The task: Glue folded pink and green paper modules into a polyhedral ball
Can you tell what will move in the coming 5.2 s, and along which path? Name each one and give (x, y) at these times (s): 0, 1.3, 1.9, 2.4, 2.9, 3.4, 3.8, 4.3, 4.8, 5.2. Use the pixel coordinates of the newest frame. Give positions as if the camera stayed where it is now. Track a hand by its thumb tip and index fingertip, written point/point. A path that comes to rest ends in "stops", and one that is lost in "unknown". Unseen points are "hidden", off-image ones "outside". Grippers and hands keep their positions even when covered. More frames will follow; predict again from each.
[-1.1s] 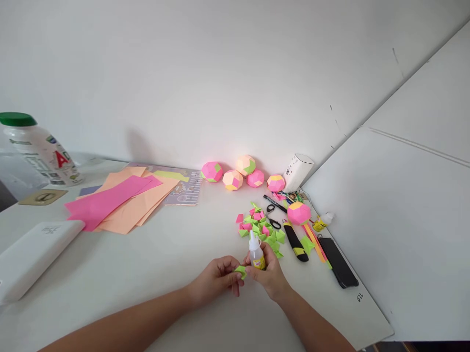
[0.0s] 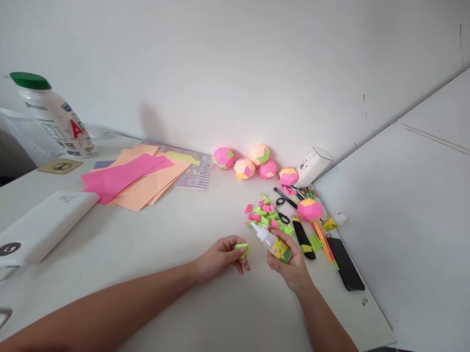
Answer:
small glue bottle with yellow label: (275, 245) (276, 254) (273, 254) (270, 258) (274, 258) (272, 260) (274, 256) (272, 260) (275, 259) (280, 253)
folded green paper module: (242, 248) (238, 258) (240, 257) (240, 257) (240, 259) (239, 258) (241, 259) stops
right hand: (269, 259)/(273, 234) (276, 263)/(276, 250) (272, 264)/(272, 244) (268, 264)/(271, 248) (272, 263)/(277, 246) (267, 266)/(275, 253) (271, 264)/(277, 250) (269, 269)/(273, 255) (267, 261)/(268, 248) (279, 247)/(276, 241)

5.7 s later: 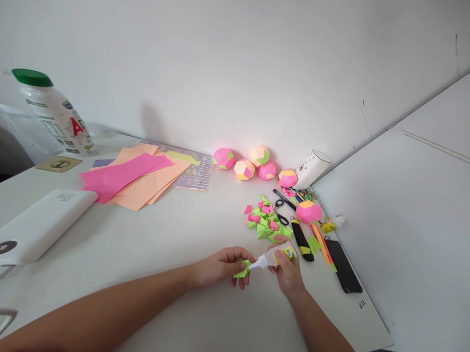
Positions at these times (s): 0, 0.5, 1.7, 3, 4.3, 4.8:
folded green paper module: (243, 270) (245, 272) (243, 274) (241, 261) stops
left hand: (251, 263)/(255, 267) (252, 268)/(250, 271) (252, 264)/(241, 273) (246, 253)/(240, 261) stops

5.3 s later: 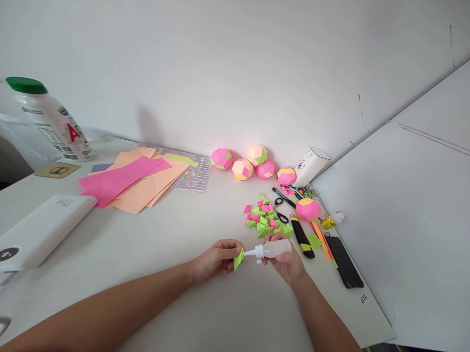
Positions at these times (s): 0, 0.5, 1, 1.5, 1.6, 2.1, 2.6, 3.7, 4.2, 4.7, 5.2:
small glue bottle with yellow label: (273, 249) (273, 249) (272, 248) (271, 249) (271, 249) (269, 253) (272, 249) (280, 235) stops
folded green paper module: hidden hidden hidden hidden hidden hidden hidden hidden hidden (261, 244) (250, 251)
left hand: (245, 249)/(237, 258) (245, 249)/(236, 258) (245, 250)/(238, 259) (246, 251)/(237, 260) (245, 251)/(237, 260) (245, 250)/(238, 258) (244, 251)/(237, 259) (245, 250)/(239, 257) (244, 249)/(240, 256) (245, 249)/(240, 256) (243, 242)/(249, 248)
right hand: (277, 259)/(275, 242) (278, 260)/(276, 242) (277, 260)/(275, 242) (276, 260)/(275, 242) (276, 260)/(275, 243) (275, 263)/(273, 247) (275, 258)/(275, 242) (271, 237)/(276, 227) (262, 252)/(254, 242) (263, 244)/(255, 239) (258, 254)/(250, 247)

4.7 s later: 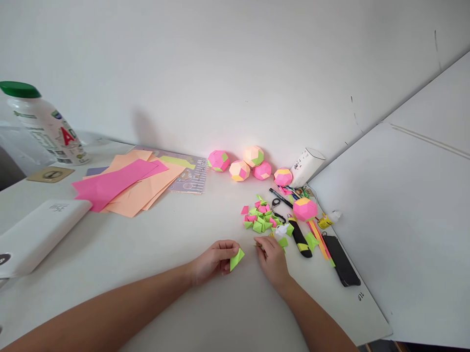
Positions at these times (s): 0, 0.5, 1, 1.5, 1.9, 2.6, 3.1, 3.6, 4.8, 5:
folded green paper module: (258, 244) (247, 251) (244, 262) (248, 258) (251, 252) (246, 256) (245, 257) hidden (245, 263) (248, 259)
left hand: (242, 250)/(238, 257) (240, 243)/(247, 248) (242, 247)/(241, 257) (241, 246)/(242, 255) (245, 250)/(241, 261) stops
right hand: (261, 244)/(253, 239) (256, 254)/(247, 247) (247, 265)/(246, 265) (254, 260)/(251, 264) (259, 260)/(246, 258) (255, 262)/(243, 259) (253, 264)/(242, 261) (252, 266)/(241, 264) (255, 265)/(248, 268) (255, 260)/(254, 259)

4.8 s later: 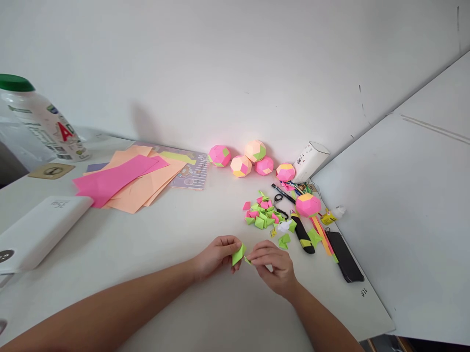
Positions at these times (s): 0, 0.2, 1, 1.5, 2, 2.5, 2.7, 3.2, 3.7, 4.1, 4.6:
folded green paper module: (248, 260) (250, 255) (253, 252) (251, 260) (255, 252) (255, 248) (254, 250) (253, 250) (250, 253) stops
left hand: (244, 243)/(241, 253) (245, 245)/(242, 257) (246, 252)/(244, 263) (246, 250)/(243, 260) (245, 246)/(241, 257) (246, 252)/(245, 262) (246, 252)/(246, 263) (247, 251)/(245, 262) (247, 252)/(243, 262) (247, 251)/(240, 262) (246, 249)/(239, 260)
right hand: (257, 262)/(250, 265) (258, 257)/(256, 256) (261, 256)/(259, 257) (258, 263)/(247, 267) (262, 258)/(263, 259) (259, 242)/(261, 254) (257, 245)/(259, 255) (257, 245)/(258, 257) (254, 249)/(256, 262) (253, 250)/(258, 265) (252, 251)/(258, 266)

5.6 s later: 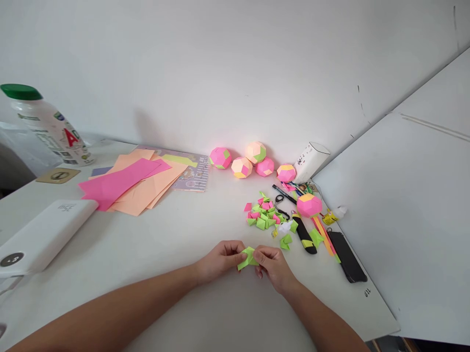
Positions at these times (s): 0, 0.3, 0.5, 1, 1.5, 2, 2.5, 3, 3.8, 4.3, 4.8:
left hand: (251, 254)/(240, 264) (251, 255)/(240, 264) (251, 255)/(241, 264) (250, 253)/(241, 265) (252, 256)/(245, 262) (247, 252)/(241, 255) (245, 258)/(241, 255) (245, 268)/(242, 262) stops
right hand: (254, 251)/(254, 265) (254, 251)/(254, 266) (253, 251)/(254, 266) (252, 253)/(252, 266) (252, 255)/(252, 268) (253, 245)/(254, 230) (256, 235)/(255, 224) (253, 235)/(250, 223) (248, 224)/(251, 215) (249, 221)/(247, 219) (249, 229)/(242, 216)

